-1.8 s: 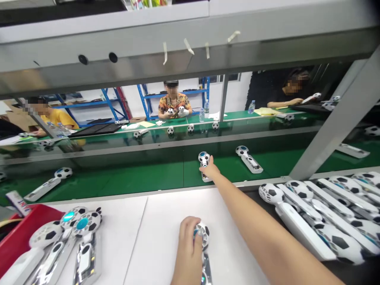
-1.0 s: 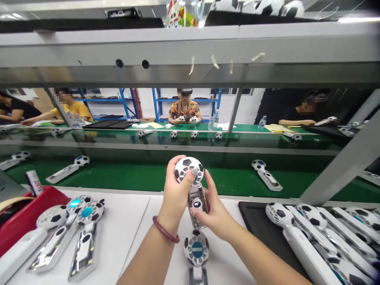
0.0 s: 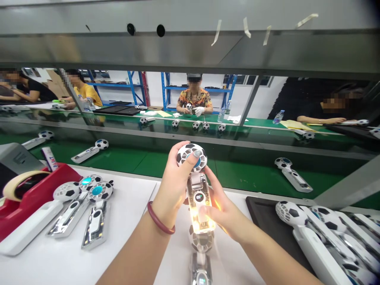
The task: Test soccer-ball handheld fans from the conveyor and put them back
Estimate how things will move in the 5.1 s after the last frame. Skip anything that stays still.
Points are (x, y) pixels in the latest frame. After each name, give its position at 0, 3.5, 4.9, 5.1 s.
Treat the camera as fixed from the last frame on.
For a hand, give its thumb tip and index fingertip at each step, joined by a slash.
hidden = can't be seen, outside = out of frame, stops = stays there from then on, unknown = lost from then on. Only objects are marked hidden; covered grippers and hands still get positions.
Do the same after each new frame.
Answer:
soccer-ball handheld fan: (198, 187) hidden (240, 166) (240, 166)
soccer-ball handheld fan with labelled blue centre: (201, 256) (201, 256) hidden (205, 276)
black marker pen: hidden (71, 160) (246, 221) (233, 231)
left hand: (197, 150)/(188, 144) (70, 137)/(84, 137) unknown

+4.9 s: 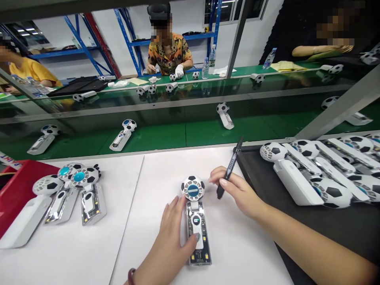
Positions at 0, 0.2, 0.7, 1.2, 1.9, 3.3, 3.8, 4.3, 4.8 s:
soccer-ball handheld fan with labelled blue centre: hidden (196, 219) (196, 217) (196, 216) (196, 218) (195, 218) (200, 213) (196, 205) (196, 205)
black marker pen: (230, 168) (217, 180) (216, 184) (216, 183) (230, 216) hidden (226, 191) (217, 189) (215, 190)
right hand: (218, 180)/(209, 183) (211, 193)/(199, 200) (207, 205)/(195, 202) (207, 204)/(196, 201) (205, 232)/(206, 223) unknown

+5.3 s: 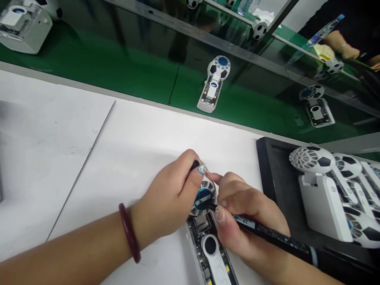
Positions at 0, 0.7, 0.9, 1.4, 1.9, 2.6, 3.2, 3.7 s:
black marker pen: (289, 245) (290, 246) (291, 246) (291, 246) (291, 244) (294, 239) (294, 234) (297, 232)
right hand: (214, 213)/(232, 229) (215, 211)/(232, 227) (216, 210)/(234, 226) (218, 211)/(235, 227) (217, 210)/(237, 223) (219, 209)/(239, 223) (223, 206)/(242, 220) (225, 208)/(246, 219)

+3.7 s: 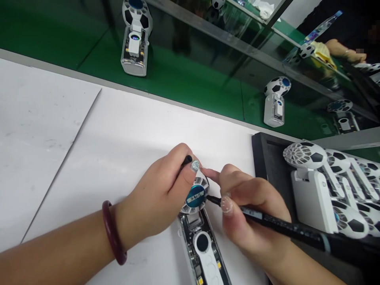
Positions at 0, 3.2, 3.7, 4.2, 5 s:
soccer-ball handheld fan with labelled blue centre: (199, 230) (210, 216) stops
soccer-ball handheld fan: (276, 101) (369, 72) (270, 111) (266, 123) (243, 102)
soccer-ball handheld fan: (136, 36) (136, 36) (270, 58) hidden (212, 74)
left hand: (196, 161)/(199, 170) (172, 42)/(159, 61) (258, 60)/(250, 67) unknown
right hand: (217, 205)/(239, 217) outside (353, 65)/(291, 80) (341, 95)/(308, 68) (257, 115)/(247, 92)

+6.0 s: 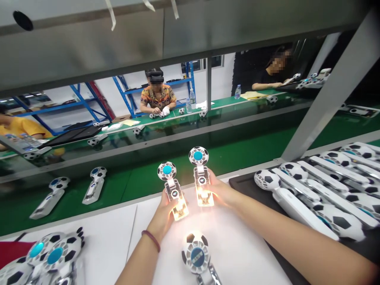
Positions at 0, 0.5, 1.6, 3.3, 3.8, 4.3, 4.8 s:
soccer-ball handheld fan: (202, 177) (202, 178) (199, 179) (237, 149) stops
soccer-ball handheld fan: (173, 190) (173, 190) (173, 190) (182, 159) stops
soccer-ball handheld fan: (94, 185) (94, 185) (94, 185) (94, 185) (131, 169) (135, 159) hidden
soccer-ball handheld fan: (50, 197) (50, 197) (50, 197) (50, 197) (106, 179) (128, 174) (162, 145)
left hand: (180, 197)/(174, 187) (180, 198)/(175, 188) (182, 200)/(173, 186) (167, 163)/(157, 152) (133, 178)/(120, 180) (138, 167)/(137, 172) (205, 190)/(187, 162)
right hand: (200, 188)/(200, 170) (200, 189)/(199, 171) (199, 194)/(198, 171) (212, 139)/(227, 112) unknown

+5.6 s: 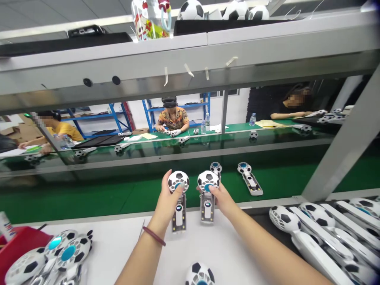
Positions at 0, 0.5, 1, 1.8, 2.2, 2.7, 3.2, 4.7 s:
soccer-ball handheld fan: (208, 196) (209, 200) (199, 193) (199, 191) (200, 191) (200, 190) (199, 192) (205, 181)
soccer-ball handheld fan: (179, 200) (172, 205) (171, 199) (168, 203) (168, 204) (169, 204) (170, 203) hidden
left hand: (182, 183)/(171, 171) (175, 184)/(171, 181) (179, 194)/(178, 192) (182, 208)/(178, 189) (182, 208)/(179, 190) (182, 208)/(180, 192) (182, 208)/(179, 192) (174, 183)/(174, 169)
right hand: (207, 184)/(205, 180) (215, 182)/(208, 186) (199, 197)/(199, 190) (202, 199)/(202, 186) (202, 200)/(202, 185) (203, 199)/(202, 183) (202, 201)/(201, 186) (203, 192)/(206, 170)

